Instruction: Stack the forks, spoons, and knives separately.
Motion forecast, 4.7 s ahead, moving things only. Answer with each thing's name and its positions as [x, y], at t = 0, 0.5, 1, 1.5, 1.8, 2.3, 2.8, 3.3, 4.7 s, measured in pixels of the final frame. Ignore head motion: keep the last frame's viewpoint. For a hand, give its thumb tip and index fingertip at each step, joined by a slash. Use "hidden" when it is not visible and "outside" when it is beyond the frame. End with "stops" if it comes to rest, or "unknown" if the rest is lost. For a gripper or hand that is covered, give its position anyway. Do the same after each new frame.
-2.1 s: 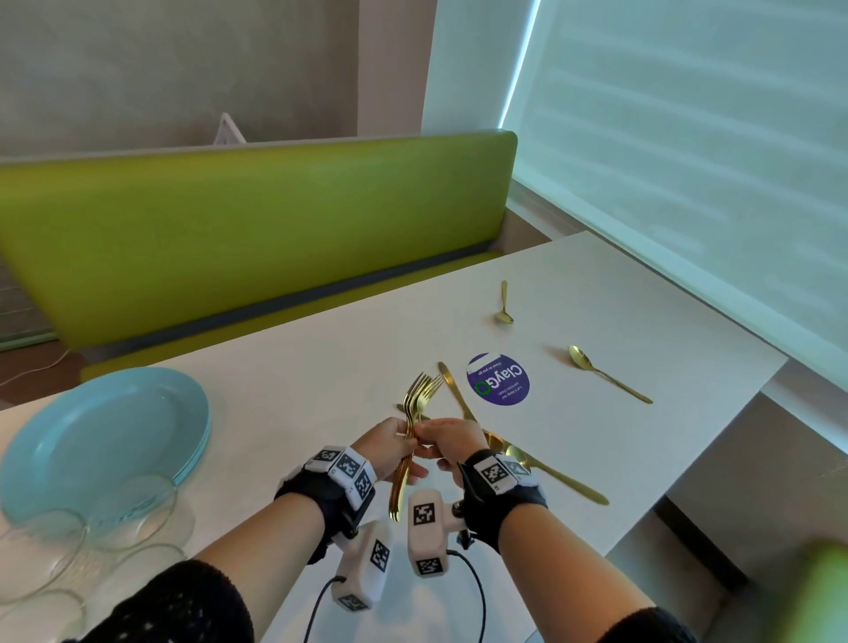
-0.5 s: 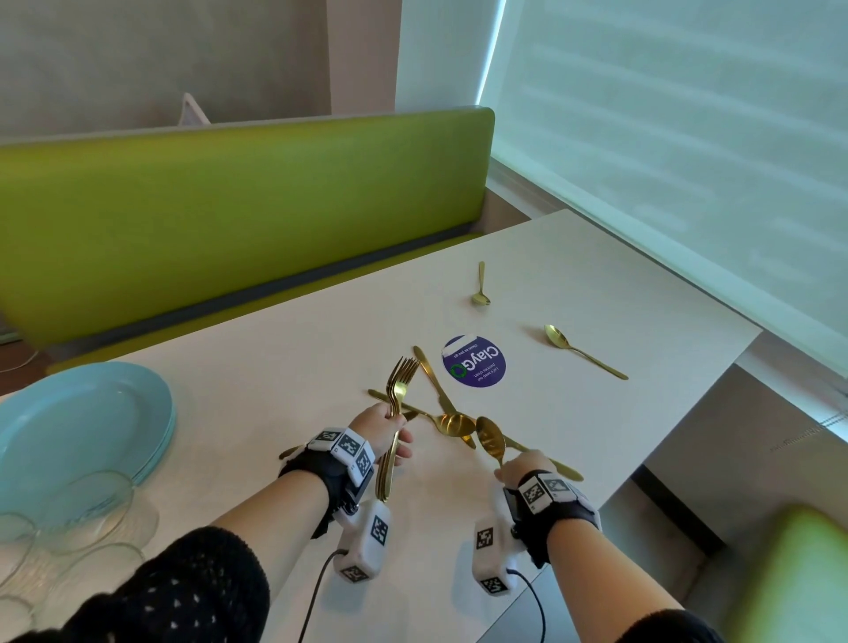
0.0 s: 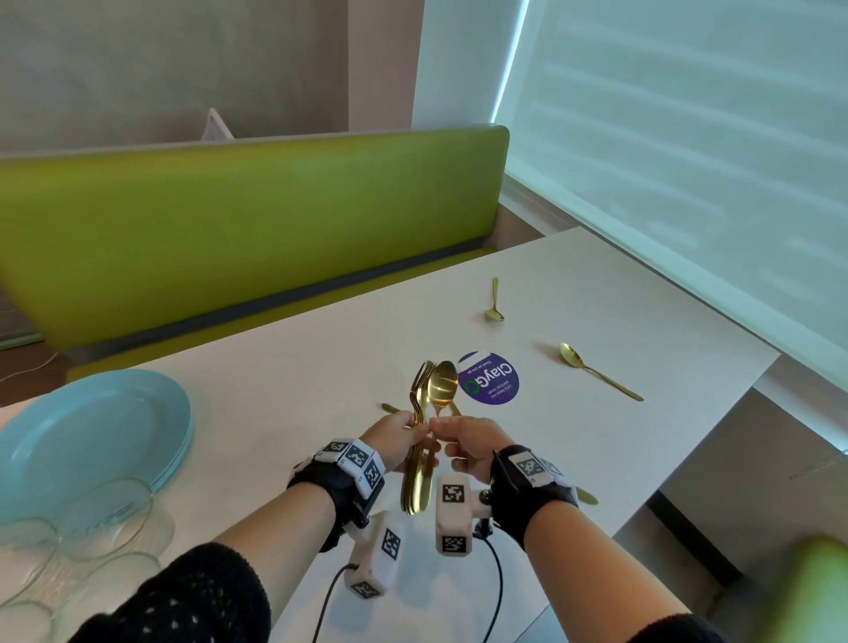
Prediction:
bunch of gold forks: [415, 431] [397, 424] [367, 410] [361, 394] [384, 379] [425, 403] [437, 378] [445, 369] [440, 344]
gold spoon: [435, 422] [404, 411] hidden hidden hidden hidden hidden hidden hidden
gold spoon: [394, 410] [407, 416] [419, 421] [431, 402] [416, 400] hidden hidden hidden hidden
gold spoon: [596, 373] [596, 373] [596, 373] [596, 373] [596, 373] [596, 373] [596, 373] [589, 368] [450, 339]
left hand: [429, 422]/[432, 433] [408, 430]/[413, 425] [375, 410]/[382, 405] [369, 392]/[376, 392] [385, 380]/[394, 382] [435, 389]/[443, 393] [444, 377]/[448, 374] [452, 367]/[456, 362] [449, 346]/[454, 337]
right hand: [431, 426]/[431, 431] [404, 415]/[409, 420] [441, 427]/[443, 427] [452, 393]/[447, 393] [441, 397]/[440, 394] [453, 393]/[444, 392] [479, 359]/[475, 352] [595, 375]/[595, 376] [449, 346]/[453, 347]

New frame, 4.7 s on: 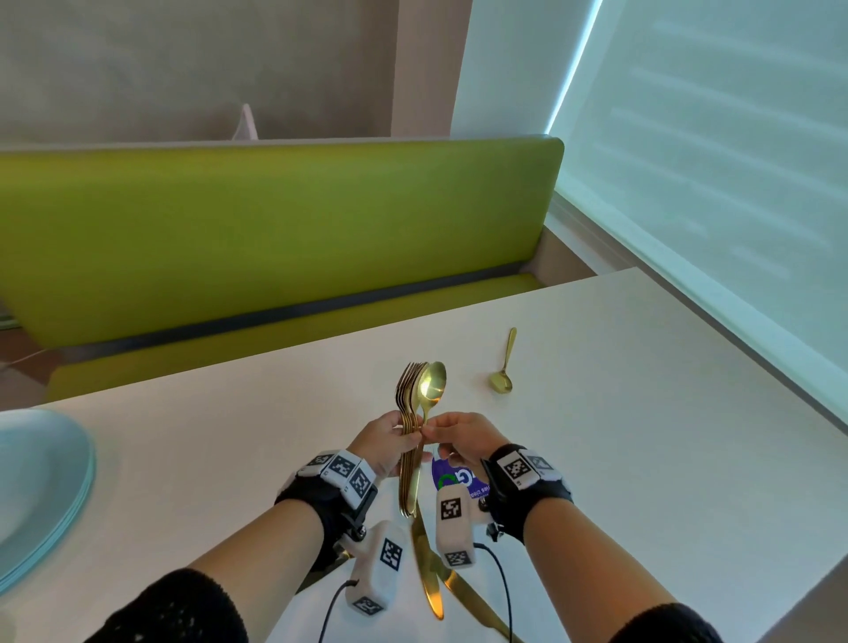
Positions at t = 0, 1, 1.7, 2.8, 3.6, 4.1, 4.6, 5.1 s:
bunch of gold forks: [407, 431] [350, 418] [365, 419] [244, 629] outside outside outside hidden
gold spoon: [506, 363] [506, 360] [480, 389] [254, 609] hidden hidden hidden hidden
left hand: [420, 433]/[426, 424] [362, 425]/[367, 406] [377, 428]/[383, 410] outside/[270, 608] outside outside outside outside
right hand: [422, 432]/[424, 436] [514, 375]/[505, 359] [485, 378]/[482, 380] [270, 600]/[257, 628] outside outside outside outside

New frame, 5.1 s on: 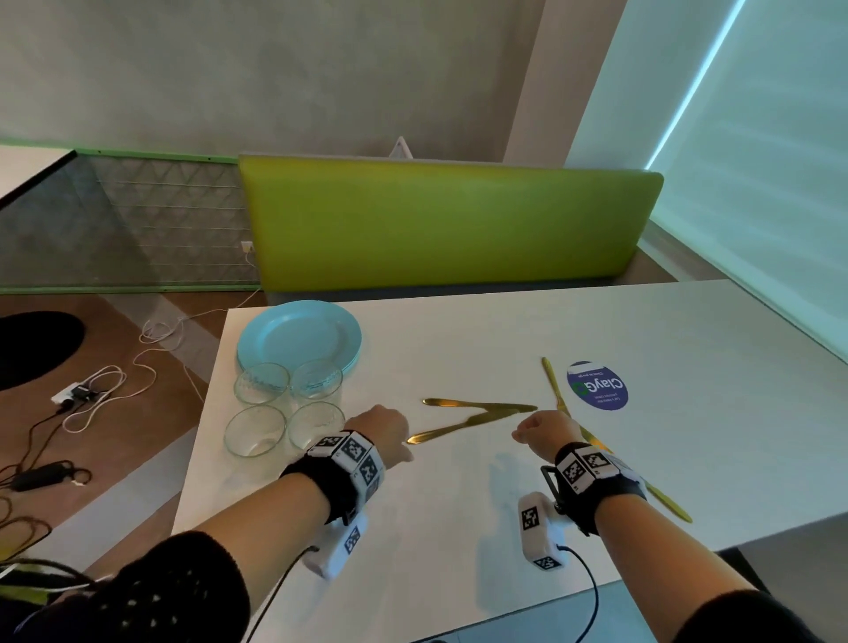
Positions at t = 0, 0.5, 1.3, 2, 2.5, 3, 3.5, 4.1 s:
gold knife: [645, 483] [622, 453] [625, 446] [548, 338] [504, 321] [499, 318] [489, 308] [498, 326]
gold knife: [556, 394] [556, 394] [556, 394] [556, 394] [556, 394] [555, 382] [533, 357] [504, 341]
left hand: [412, 449]/[400, 433] [524, 377]/[517, 377] [539, 376]/[530, 374] [545, 357]/[543, 364] [492, 335]/[496, 344] [484, 331]/[494, 347] [472, 328]/[481, 332] [481, 357]/[491, 365]
right hand: [516, 430]/[519, 434] [619, 458]/[626, 466] [634, 460]/[635, 459] [536, 348]/[538, 356] [563, 362]/[574, 372] [560, 388]/[566, 391] [539, 352]/[535, 353] [506, 376]/[505, 370]

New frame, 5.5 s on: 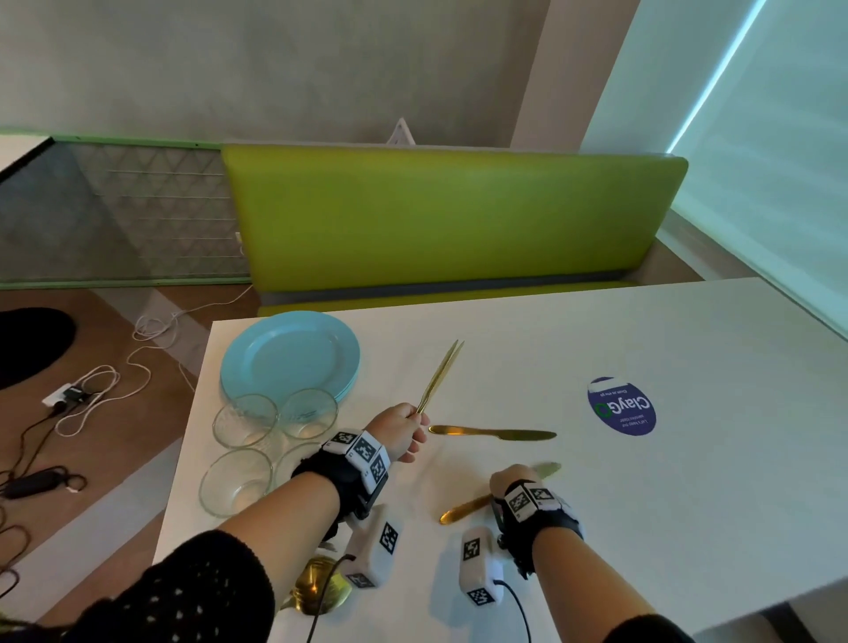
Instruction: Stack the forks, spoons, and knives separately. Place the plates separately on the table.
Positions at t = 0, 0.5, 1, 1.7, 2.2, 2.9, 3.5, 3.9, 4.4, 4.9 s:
gold knife: [496, 496] [491, 449] [475, 409] hidden hidden hidden hidden hidden hidden hidden
gold knife: [493, 432] [493, 432] [488, 432] [481, 431] [477, 438] [468, 511] hidden hidden hidden hidden
left hand: [413, 412]/[427, 423] [439, 419]/[446, 431] [474, 415]/[479, 425] [417, 393]/[431, 393] [419, 403]/[428, 405] [430, 523]/[444, 534] outside outside outside [274, 584]/[277, 560]
right hand: [487, 481]/[493, 486] [488, 445]/[488, 467] [478, 410]/[482, 425] [485, 424]/[478, 422] [488, 430]/[486, 433] [486, 577]/[477, 561] outside outside/[419, 641] [403, 587]/[406, 581] [393, 527]/[393, 518]

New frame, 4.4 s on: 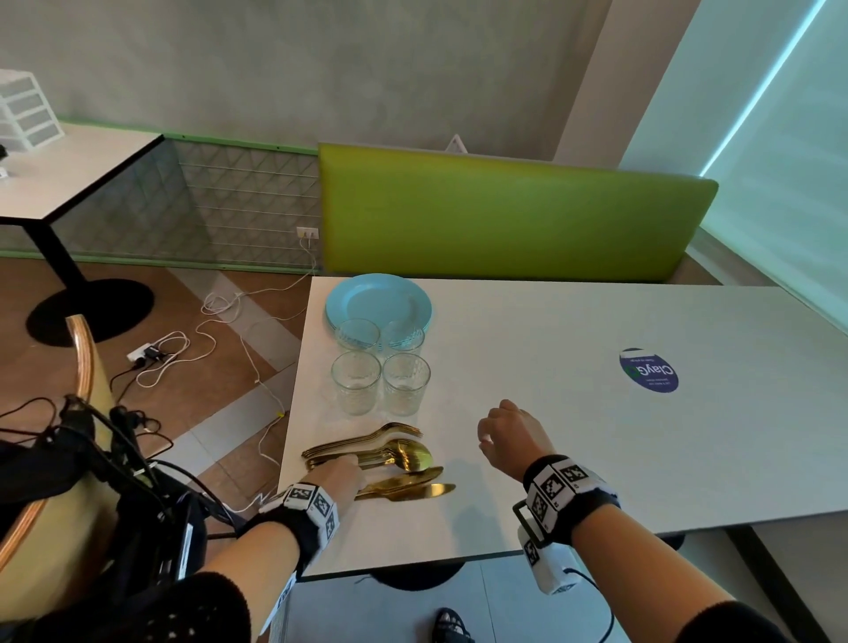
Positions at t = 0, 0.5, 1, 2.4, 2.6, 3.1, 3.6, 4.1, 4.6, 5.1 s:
light blue plate: [379, 309] [379, 309] [379, 309] [393, 249] [412, 235] [510, 279] [602, 342] [666, 385] [609, 440] [590, 448]
light blue plate: hidden hidden hidden hidden hidden hidden [578, 352] [533, 322] [510, 319] [503, 320]
left hand: [355, 479]/[352, 491] [395, 426]/[391, 418] [366, 255]/[355, 251] [343, 248]/[337, 235] [356, 231]/[354, 221] [441, 249]/[443, 272] [505, 301]/[510, 327] [471, 297]/[456, 314] [453, 294]/[441, 306] [447, 293]/[439, 306]
right hand: [484, 441]/[484, 442] [476, 404]/[473, 403] [450, 309]/[455, 308] [436, 262]/[447, 250] [459, 250]/[468, 237] [577, 314]/[578, 300] [680, 378]/[669, 376] [729, 429]/[721, 425] [661, 481]/[655, 478] [611, 492]/[613, 496]

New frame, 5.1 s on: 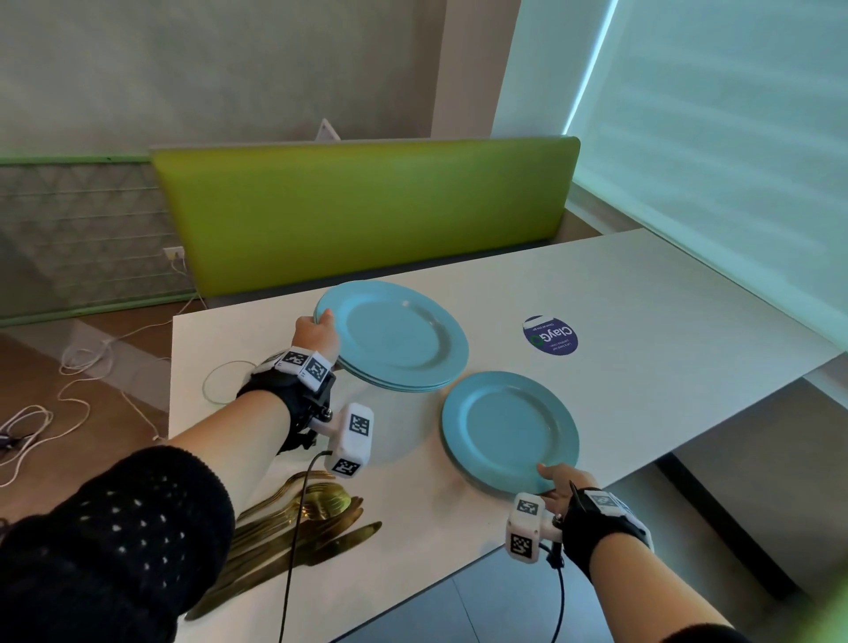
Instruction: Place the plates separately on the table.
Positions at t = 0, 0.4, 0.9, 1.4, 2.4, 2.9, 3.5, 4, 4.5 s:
light blue plate: [391, 333] [401, 334] [456, 330] [550, 330] [670, 362] [665, 370] stops
light blue plate: hidden hidden hidden hidden [515, 303] [532, 301] [537, 306] [522, 305] [472, 310]
left hand: [326, 313]/[323, 327] [339, 310]/[336, 325] [396, 293]/[400, 314] [489, 281]/[485, 313] [471, 278]/[459, 292] [489, 275]/[477, 290] [493, 278]/[482, 293] [461, 269]/[457, 289] [382, 277]/[381, 289]
right hand: [536, 474]/[539, 476] [531, 473]/[537, 473] [544, 365]/[545, 384] [597, 339]/[601, 347] [680, 383]/[689, 394] unknown

